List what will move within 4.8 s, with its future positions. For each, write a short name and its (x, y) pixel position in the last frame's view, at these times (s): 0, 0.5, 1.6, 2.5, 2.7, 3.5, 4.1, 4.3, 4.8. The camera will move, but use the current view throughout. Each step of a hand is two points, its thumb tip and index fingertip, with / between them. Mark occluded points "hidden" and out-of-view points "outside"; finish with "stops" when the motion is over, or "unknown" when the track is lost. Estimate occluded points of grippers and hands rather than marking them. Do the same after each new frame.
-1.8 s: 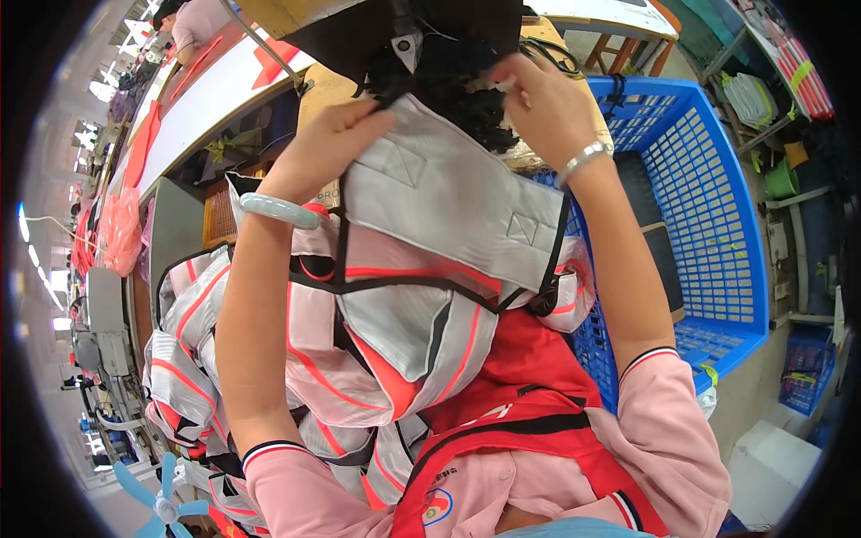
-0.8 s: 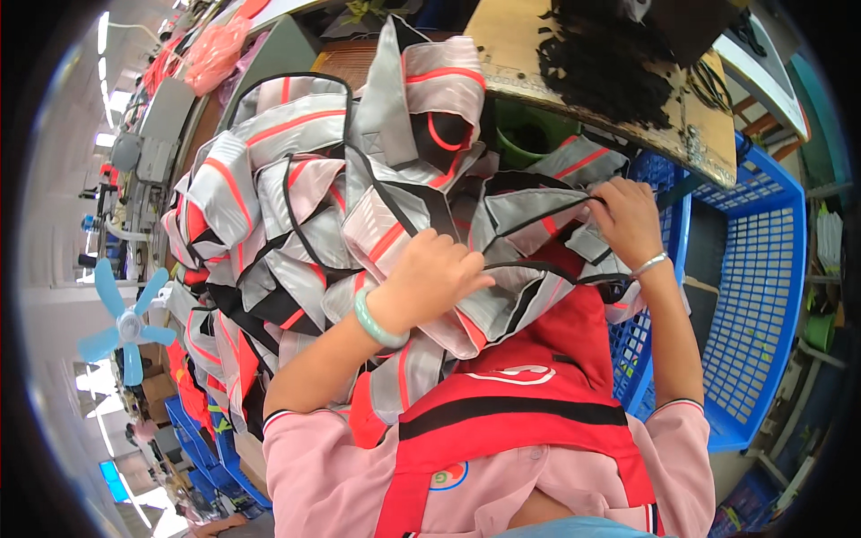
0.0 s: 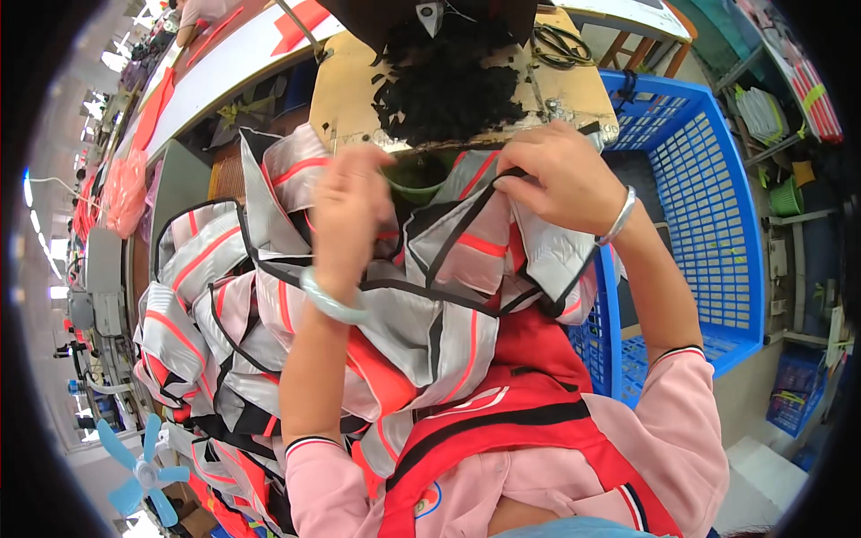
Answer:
chain of grey and orange fabric panels with black binding: (383, 316) (392, 302) (369, 244) (396, 270) (399, 286) (399, 304) (383, 249) (379, 240) (375, 231)
grey fabric panel with cross stitching: (554, 249) (544, 235) (488, 151) hidden hidden hidden hidden hidden hidden
grey fabric panel with orange stripe: (474, 249) (455, 243) (394, 125) (445, 203) (458, 205) (522, 217) (496, 132) (489, 128) (490, 119)
grey fabric panel with cross stitching: hidden hidden hidden hidden hidden (446, 229) (404, 139) (397, 130) (403, 116)
left hand: (377, 159)/(398, 165) (445, 229)/(445, 209) (385, 79)/(385, 78) (447, 162)/(445, 164) (457, 192)/(463, 173) (438, 214)/(442, 204) (414, 91)/(402, 85) (411, 80)/(402, 77) (411, 64)/(400, 61)
right hand: (507, 185)/(514, 175) (501, 179)/(509, 168) (454, 46)/(459, 42) (453, 187)/(435, 124) (466, 198)/(454, 148) (520, 166)/(522, 155) (491, 66)/(497, 60) (483, 54)/(489, 51) (481, 42)/(488, 38)

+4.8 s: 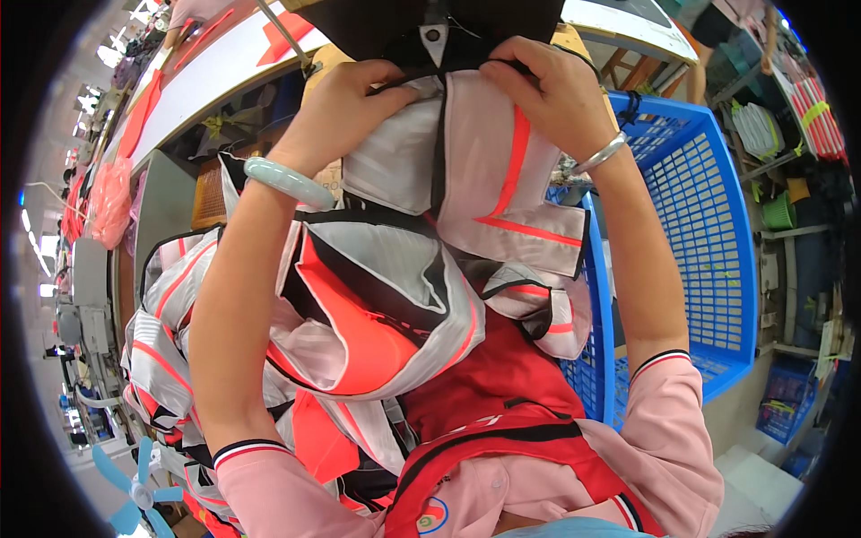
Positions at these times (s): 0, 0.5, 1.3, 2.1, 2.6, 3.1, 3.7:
chain of grey and orange fabric panels with black binding: (370, 303) (384, 315) (395, 354) (374, 390) (393, 408) (392, 405) (390, 342)
grey fabric panel with orange stripe: (495, 161) (517, 193) hidden hidden hidden hidden hidden
grey fabric panel with cross stitching: (397, 155) (405, 172) (543, 282) (530, 298) (534, 300) (513, 264) (492, 203)
left hand: (407, 92)/(395, 86) (417, 118)/(401, 127) (427, 319)/(404, 307) (463, 306)/(460, 266) (436, 327)/(455, 277) (411, 206)/(414, 181) (399, 107)/(400, 101)
right hand: (490, 71)/(497, 66) (522, 138)/(524, 128) (509, 257)/(515, 252) (510, 245)/(519, 237) (539, 259)/(549, 249) (533, 179)/(539, 169) (479, 84)/(488, 82)

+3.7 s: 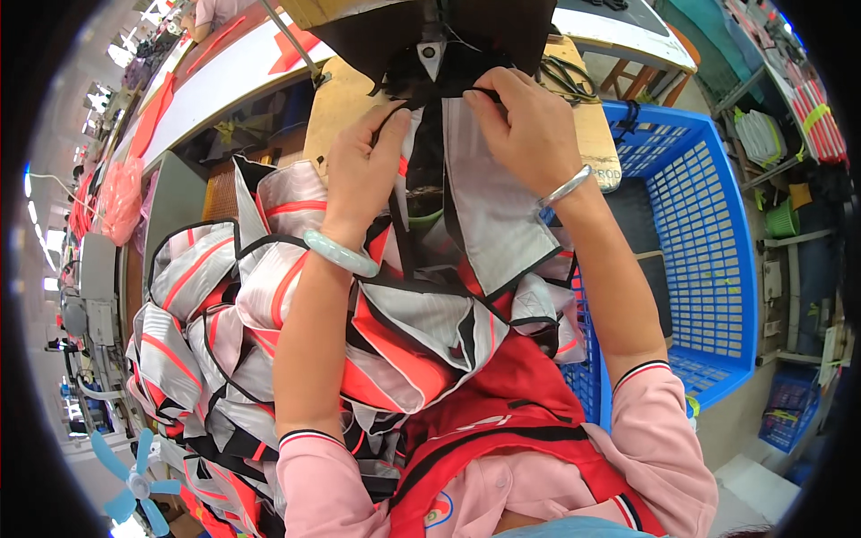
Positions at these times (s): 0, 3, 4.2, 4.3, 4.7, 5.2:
chain of grey and orange fabric panels with black binding: (390, 336) (449, 378) (447, 346) (439, 343) (421, 352) (406, 379)
grey fabric panel with cross stitching: (491, 208) (635, 277) stops
left hand: (404, 117)/(405, 111) (458, 284)/(469, 275) (500, 400)/(475, 395) (497, 407)/(472, 402) (476, 440)/(460, 421) (489, 326)/(491, 314)
right hand: (477, 96)/(486, 94) (767, 214)/(762, 205) (521, 373)/(523, 348) (525, 372)/(531, 338) (556, 356)/(548, 337) (556, 406)/(564, 392)

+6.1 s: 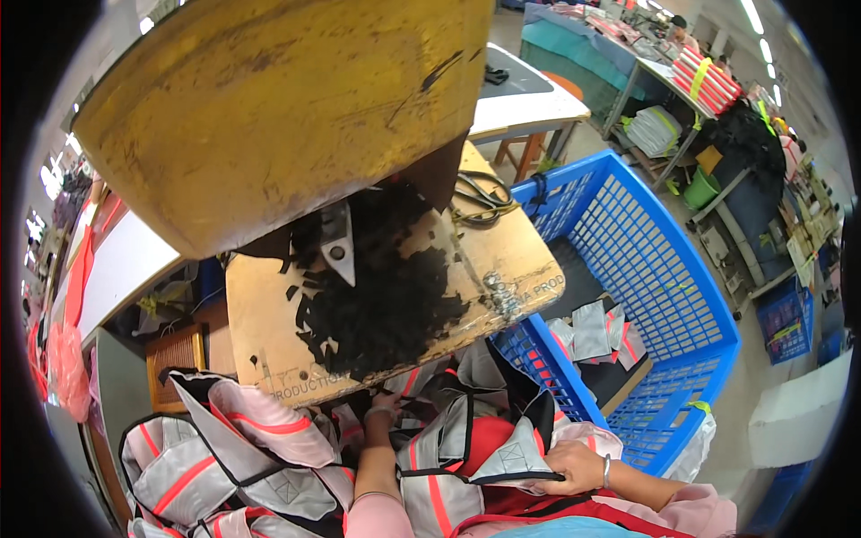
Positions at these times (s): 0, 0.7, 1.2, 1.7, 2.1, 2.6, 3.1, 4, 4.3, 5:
chain of grey and orange fabric panels with black binding: (430, 471) (429, 509) (466, 533) outside outside (410, 537) (405, 526) outside (429, 535) outside
grey fabric panel with orange stripe: hidden hidden hidden outside (429, 462) (378, 427) (367, 392) (469, 450) (518, 429) (475, 402)
left hand: (399, 391)/(394, 387) (476, 448)/(476, 438) outside outside (409, 421)/(394, 393) (358, 357)/(340, 325) (335, 315)/(325, 286) (422, 437)/(414, 416) (461, 428)/(455, 412) (371, 368)/(363, 346)
right hand: (538, 488)/(546, 478) outside/(521, 535) (557, 509)/(543, 490) (517, 534)/(500, 528) (483, 391)/(458, 366) (388, 311)/(391, 313) (365, 272)/(368, 277) (515, 435)/(483, 415) (575, 388)/(586, 340) (426, 341)/(415, 329)

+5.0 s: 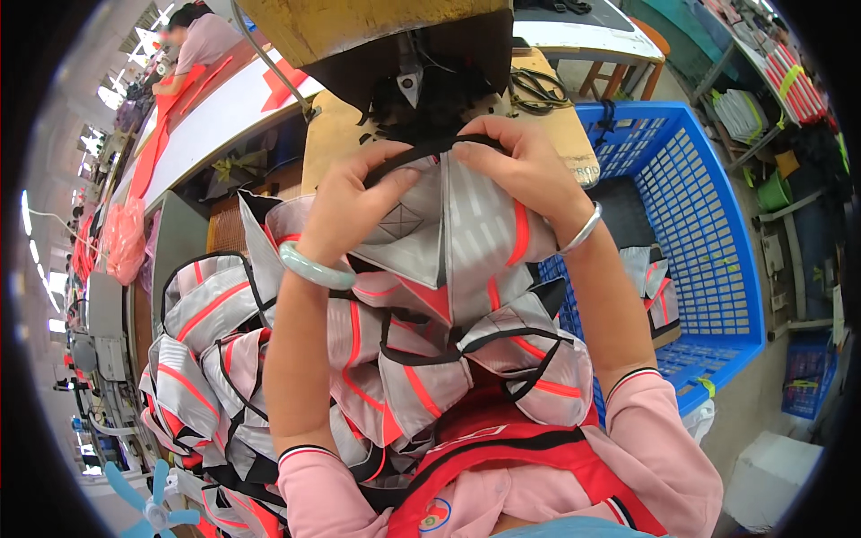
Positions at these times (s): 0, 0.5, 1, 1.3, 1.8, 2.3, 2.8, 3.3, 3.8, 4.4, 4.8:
chain of grey and orange fabric panels with black binding: (404, 370) (400, 365) (401, 362) (354, 351) (354, 351) (354, 351) (354, 351) (393, 367) (409, 374) (372, 347) (376, 337)
grey fabric panel with orange stripe: (491, 229) (466, 214) (476, 209) hidden hidden hidden hidden hidden hidden hidden hidden
grey fabric panel with cross stitching: (406, 229) (379, 186) (384, 197) (433, 304) (441, 281) (443, 253) (452, 245) (537, 238) (550, 277) (512, 261) (510, 251)
grey fabric panel with orange stripe: hidden hidden hidden hidden hidden hidden hidden hidden (430, 273) (387, 229) (387, 216)
left hand: (412, 173)/(411, 163) (393, 133)/(391, 136) (390, 140)/(394, 141) (423, 167)/(421, 167) (410, 146)/(405, 147) (402, 129)/(397, 132) (396, 126)/(399, 128) (499, 193)/(476, 198) (444, 223)/(435, 215) (404, 146)/(397, 134) (399, 129)/(396, 119)
right hand: (460, 155)/(455, 152) (431, 117)/(429, 118) (469, 112)/(461, 128) (453, 135)/(452, 146) (434, 124)/(436, 133) (421, 108)/(420, 116) (455, 91)/(451, 101) (436, 247)/(432, 226) (480, 204)/(476, 192) (440, 127)/(449, 125) (433, 114)/(444, 112)

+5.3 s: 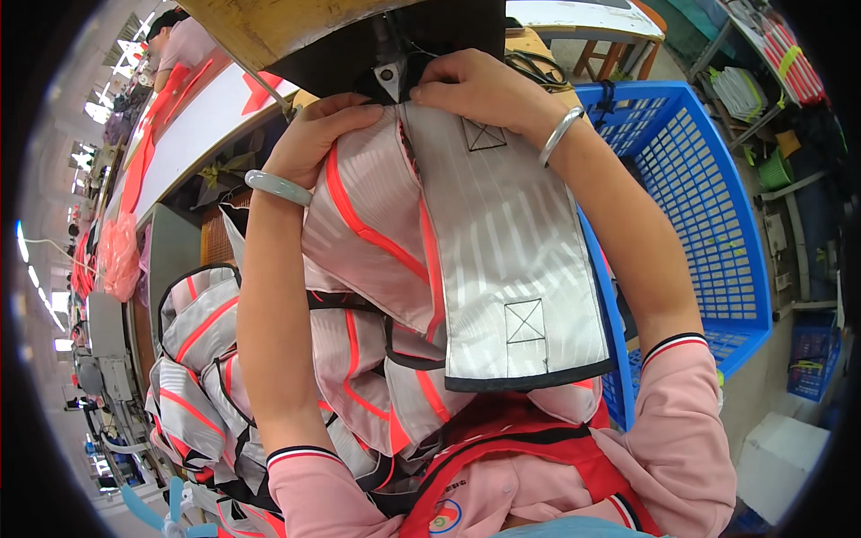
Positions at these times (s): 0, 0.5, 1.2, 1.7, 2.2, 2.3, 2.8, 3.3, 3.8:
chain of grey and orange fabric panels with black binding: (370, 370) (388, 383) (414, 394) (409, 397) (395, 370) (395, 368) (395, 371) (418, 395) (412, 397)
grey fabric panel with cross stitching: (511, 242) (588, 268) (616, 219) hidden hidden hidden hidden hidden hidden
grey fabric panel with orange stripe: (370, 215) (433, 256) (546, 294) (512, 260) (492, 214) (492, 206) (539, 207) (614, 203) (623, 194)
grey fabric panel with cross stitching: hidden hidden hidden (413, 256) (372, 198) (373, 193) (410, 213) (565, 209) (579, 294)
left hand: (372, 110)/(377, 104) (408, 198)/(404, 190) (477, 265)/(472, 226) (409, 206)/(403, 186) (379, 135)/(376, 133) (380, 130)/(377, 128) (396, 155)/(388, 159) (496, 202)/(484, 218) (457, 291)/(455, 278)
right hand: (417, 96)/(428, 98) (542, 149)/(546, 140) (493, 235)/(496, 222) (482, 178)/(481, 156) (434, 117)/(436, 111) (433, 111)/(435, 105) (516, 109)/(516, 96) (494, 272)/(490, 259) (503, 241)/(507, 230)

